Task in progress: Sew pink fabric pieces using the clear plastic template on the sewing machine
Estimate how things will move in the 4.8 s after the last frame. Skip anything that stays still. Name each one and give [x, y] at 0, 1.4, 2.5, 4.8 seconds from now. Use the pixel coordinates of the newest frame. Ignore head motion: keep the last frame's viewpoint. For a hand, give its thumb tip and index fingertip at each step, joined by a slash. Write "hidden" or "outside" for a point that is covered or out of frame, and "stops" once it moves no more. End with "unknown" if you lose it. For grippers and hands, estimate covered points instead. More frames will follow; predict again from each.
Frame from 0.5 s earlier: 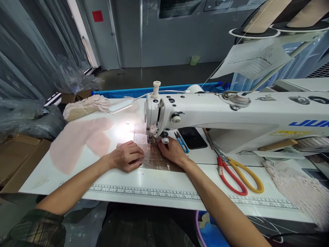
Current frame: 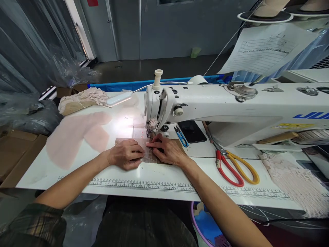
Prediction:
sheer pink fabric piece: [144, 149] [143, 139] [137, 129] [128, 122]
left hand: [141, 160]/[144, 159] [143, 156]/[145, 148] [144, 149]/[145, 138] [124, 115]/[127, 115]
right hand: [153, 148]/[145, 145] [154, 148]/[147, 143] [161, 139]/[156, 141] unknown

